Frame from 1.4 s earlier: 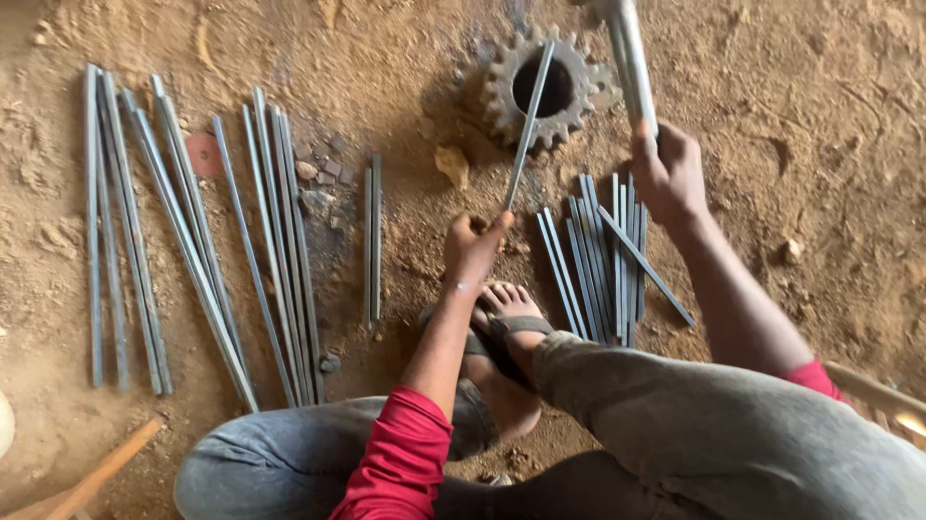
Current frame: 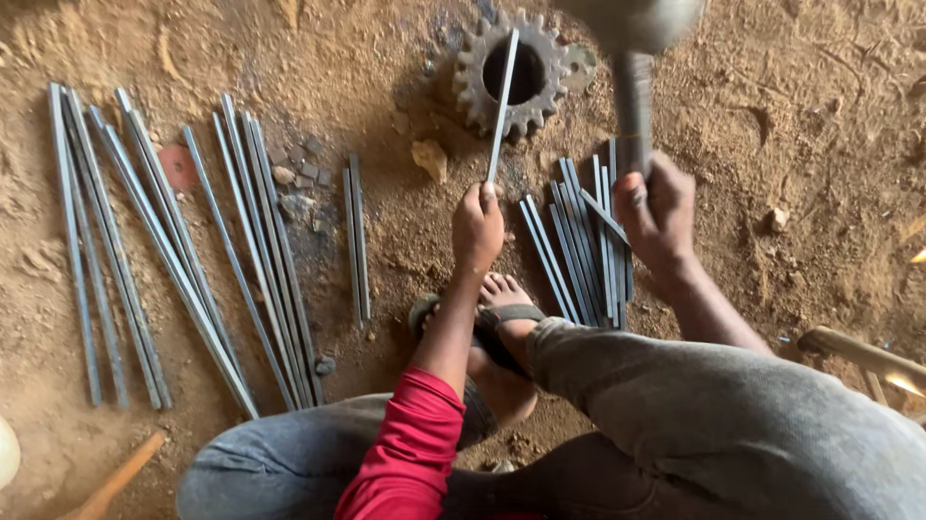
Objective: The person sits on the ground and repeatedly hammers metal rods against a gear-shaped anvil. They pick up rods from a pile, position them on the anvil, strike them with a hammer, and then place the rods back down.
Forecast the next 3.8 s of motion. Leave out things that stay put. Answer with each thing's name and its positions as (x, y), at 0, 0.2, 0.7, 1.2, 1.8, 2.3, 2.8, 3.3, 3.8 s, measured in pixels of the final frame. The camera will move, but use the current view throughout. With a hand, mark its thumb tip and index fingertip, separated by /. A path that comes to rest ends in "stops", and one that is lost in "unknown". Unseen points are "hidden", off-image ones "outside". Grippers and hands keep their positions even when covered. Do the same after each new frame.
short steel rod: (502, 110) (501, 107) (498, 106) (514, 77) (528, 107) (509, 116) (512, 116) (509, 112) (521, 110)
metal-handled hammer: (632, 87) (623, 54) (643, 45) (581, 127) (586, 138) (585, 126) (597, 98) (596, 43) (582, 134)
left hand: (486, 187)/(499, 196) (483, 182)/(502, 196) (484, 184)/(489, 196) (512, 141)/(530, 125) (508, 111)/(529, 111) (507, 188)/(513, 212) (501, 205)/(498, 239) (496, 205)/(496, 228) (513, 153)/(533, 144)
right hand: (629, 176)/(626, 190) (617, 115)/(617, 131) (625, 106)/(629, 131) (602, 197)/(606, 209) (597, 197)/(604, 209) (607, 188)/(601, 206) (613, 149)/(616, 168) (620, 106)/(626, 137) (598, 196)/(602, 217)

